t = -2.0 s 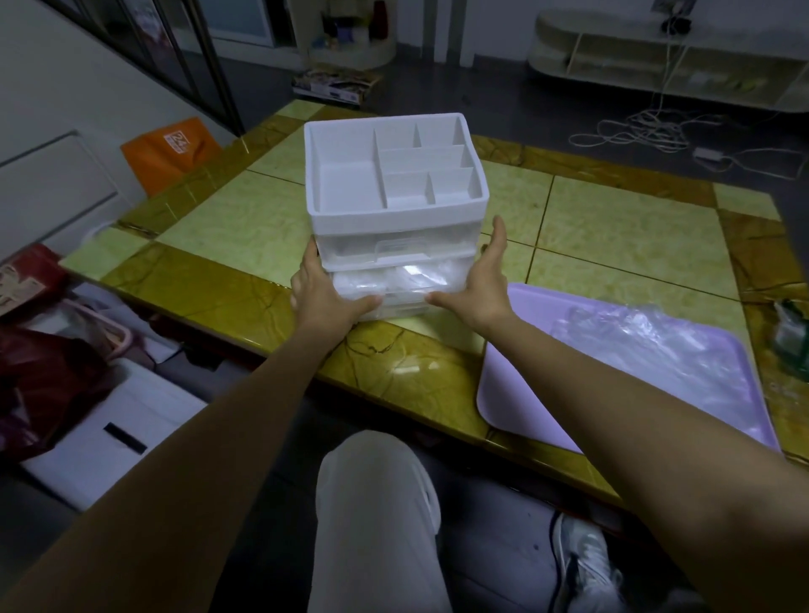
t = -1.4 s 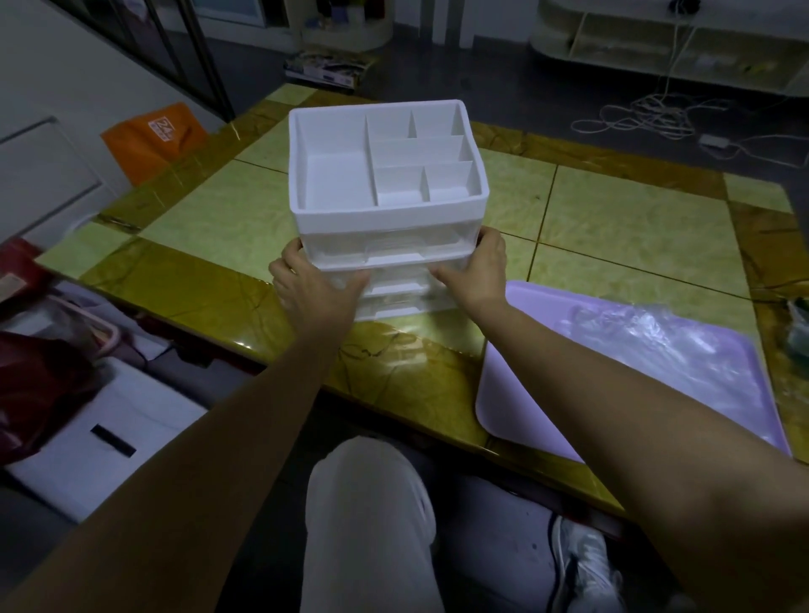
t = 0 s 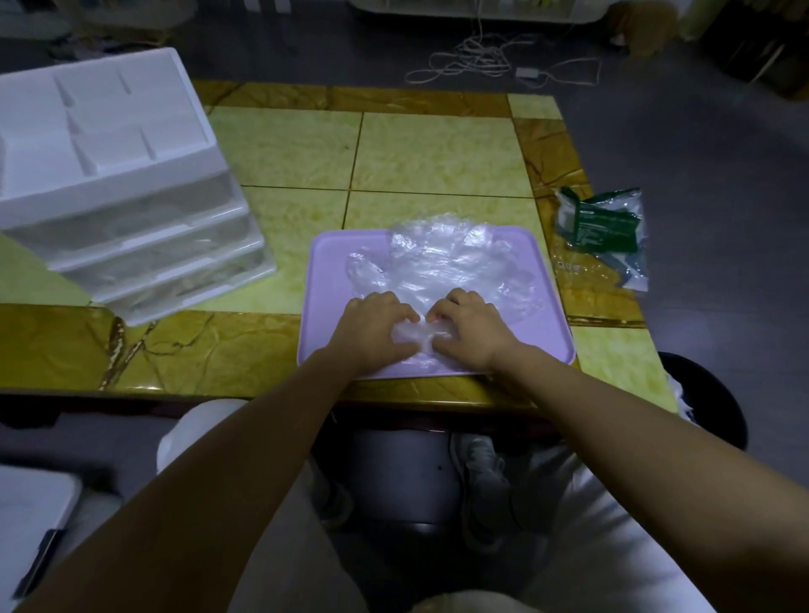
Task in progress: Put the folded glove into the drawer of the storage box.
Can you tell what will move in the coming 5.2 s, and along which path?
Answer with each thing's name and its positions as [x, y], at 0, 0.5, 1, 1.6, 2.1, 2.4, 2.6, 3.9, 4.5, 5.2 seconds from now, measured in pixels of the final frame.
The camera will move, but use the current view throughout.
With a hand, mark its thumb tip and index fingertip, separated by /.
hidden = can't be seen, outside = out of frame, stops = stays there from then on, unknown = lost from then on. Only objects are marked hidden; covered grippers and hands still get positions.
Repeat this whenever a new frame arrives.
clear plastic glove: [436, 278] [440, 277] [428, 290] [429, 290] [408, 320] [389, 336] [382, 305] [292, 348] [298, 349] [306, 349]
left hand: [417, 341]/[417, 315] [414, 318]/[407, 319] [396, 310]/[381, 312] [402, 312]/[399, 309] [399, 299]/[411, 296] [377, 314]/[385, 319] [320, 302]/[320, 331] [282, 362]/[281, 352] [292, 369]/[301, 355] [295, 377]/[306, 360]
right hand: [432, 337]/[429, 316] [449, 329]/[441, 319] [449, 309]/[454, 323] [456, 284]/[473, 273] [415, 275]/[397, 297] [389, 292]/[386, 295] [378, 278]/[378, 279] [320, 325]/[361, 269] [292, 337]/[303, 357] [311, 339]/[355, 317]

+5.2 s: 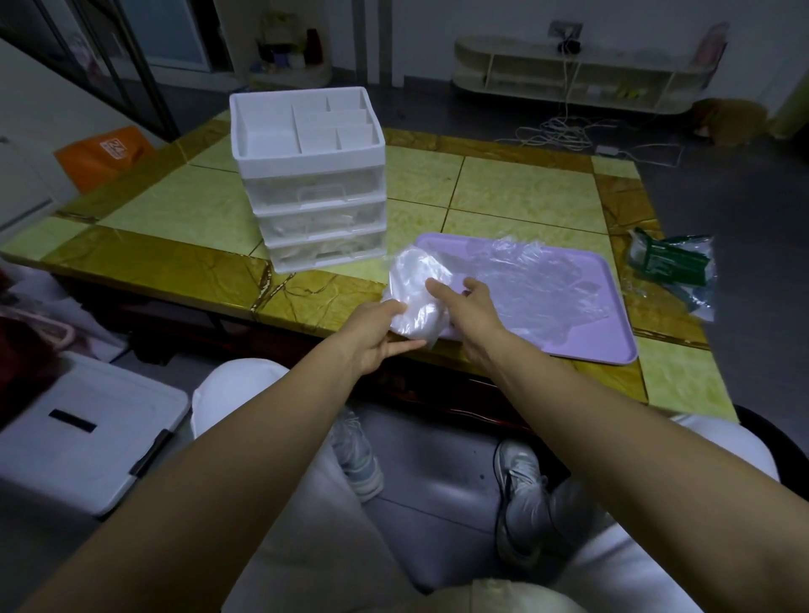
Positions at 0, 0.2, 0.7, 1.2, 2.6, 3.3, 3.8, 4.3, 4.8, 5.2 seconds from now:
clear plastic drawer: [316, 191] [316, 191] [316, 191] [316, 191] [313, 189] [328, 229] [319, 234] [323, 227] stops
clear plastic glove: [418, 293] [411, 303] [408, 309] [361, 250] [331, 198] [343, 226] [347, 195] [300, 204] [299, 210] [305, 213]
left hand: [408, 310]/[414, 304] [400, 318]/[404, 313] [400, 292]/[410, 296] [323, 217]/[325, 229] [256, 158]/[263, 193] [278, 209]/[278, 227] [282, 222]/[279, 237] [287, 185]/[279, 173] [294, 203]/[285, 188] [300, 206]/[291, 191]
right hand: [426, 283]/[453, 283] [428, 292]/[441, 258] [399, 309]/[403, 297] [358, 237]/[360, 235] [332, 187]/[324, 183] [345, 217]/[341, 216] [346, 185]/[349, 179] [298, 189]/[297, 188] [308, 208]/[313, 203] [310, 212]/[309, 210]

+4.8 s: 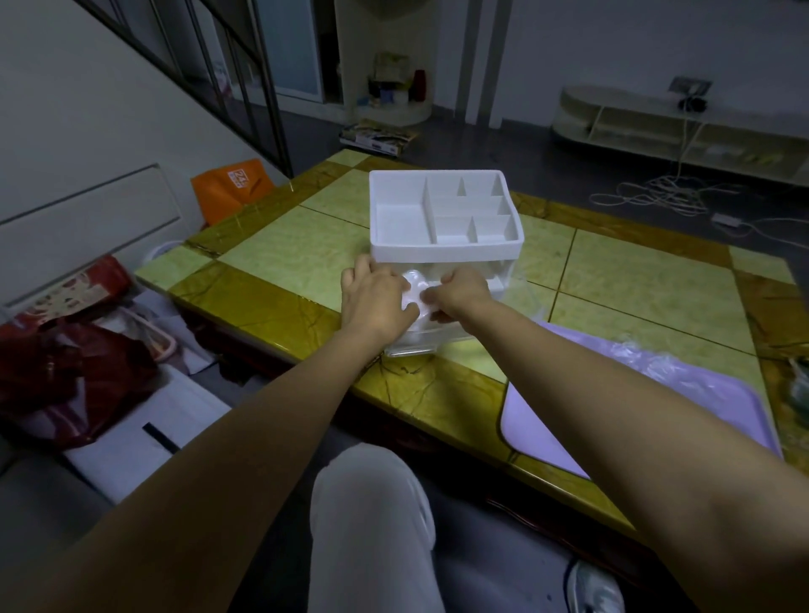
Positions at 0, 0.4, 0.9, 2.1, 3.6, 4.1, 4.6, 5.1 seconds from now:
clear plastic glove: [415, 293] [418, 294] [434, 288] [401, 293] stops
clear plastic glove: [664, 375] [664, 375] [664, 375] [658, 392] [644, 400] [594, 390] [610, 396] [559, 371]
left hand: [418, 297]/[409, 276] [423, 299]/[414, 278] [430, 288]/[432, 269] [620, 423]/[608, 419] [623, 392]/[600, 414] [588, 371]/[582, 381] [609, 399]/[608, 409] [566, 379]/[548, 418]
right hand: [428, 299]/[437, 299] [429, 303]/[427, 297] [463, 287]/[448, 278] [632, 459]/[645, 420] [655, 425]/[655, 427] [642, 410]/[663, 394] [615, 419]/[593, 415] [570, 391]/[562, 374]

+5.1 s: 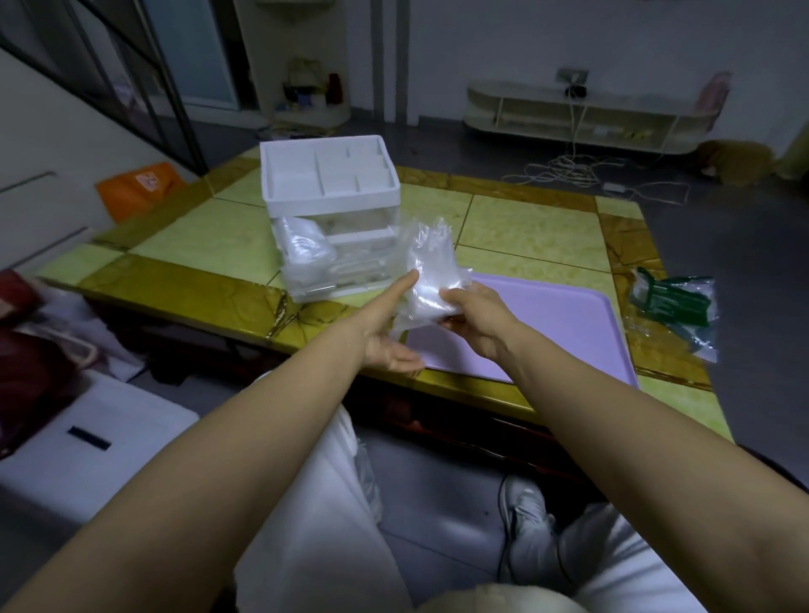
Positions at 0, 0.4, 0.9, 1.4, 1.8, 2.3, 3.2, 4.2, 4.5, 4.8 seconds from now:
clear plastic drawer: [348, 263] [348, 263] [348, 263] [348, 263] [348, 263] [348, 263] [338, 254] [328, 232] [325, 226] [326, 223]
clear plastic glove: [305, 246] [305, 246] [305, 246] [305, 246] [305, 246] [305, 246] [307, 234] [301, 224] stops
clear plastic glove: [427, 278] [384, 266] [382, 266] [386, 247] [376, 222] [354, 233] [356, 240] [338, 219] stops
left hand: [425, 276]/[425, 319] [380, 266]/[371, 272] [372, 256]/[366, 259] [373, 215]/[349, 216] [327, 222]/[327, 223] [341, 237]/[333, 230] [352, 268]/[322, 243] [319, 240]/[266, 209] [312, 236]/[254, 189] [308, 231]/[262, 194]
right hand: [439, 294]/[434, 283] [391, 262]/[394, 263] [413, 260]/[382, 234] [379, 252]/[385, 252] [377, 221]/[384, 202] [350, 231]/[357, 245] [358, 258]/[364, 249] [346, 232]/[357, 216] [346, 231]/[344, 177] [342, 226]/[343, 185]

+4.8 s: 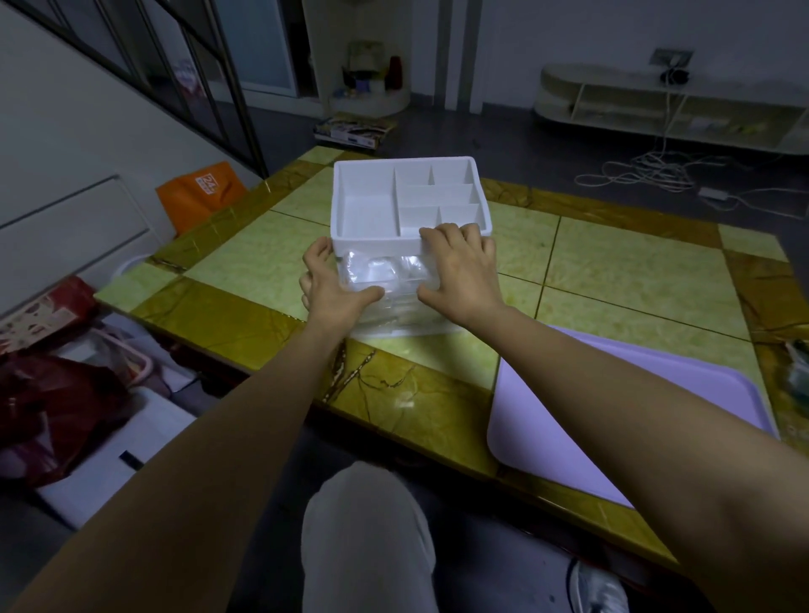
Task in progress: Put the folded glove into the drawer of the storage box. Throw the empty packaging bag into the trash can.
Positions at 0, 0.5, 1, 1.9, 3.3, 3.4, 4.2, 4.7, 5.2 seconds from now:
white storage box: [410, 248] [410, 245] [409, 245] [533, 317] [533, 317] [533, 317] [533, 317] [533, 317] hidden
clear plastic drawer: [399, 276] [400, 268] [400, 267] [414, 261] [414, 261] [414, 261] [414, 261] hidden hidden
green and clear packaging bag: [798, 377] [798, 377] [798, 377] [798, 377] [803, 426] [807, 416] [677, 488] [721, 507] outside
left hand: [380, 288]/[328, 240] [381, 263]/[331, 239] [370, 258]/[333, 254] [528, 409]/[505, 394] outside/[799, 407] outside/[784, 402] [789, 463]/[763, 469] [782, 435]/[775, 467] outside
right hand: [421, 286]/[426, 233] [423, 260]/[431, 229] [441, 255]/[428, 236] [565, 457]/[561, 408] outside outside outside outside outside

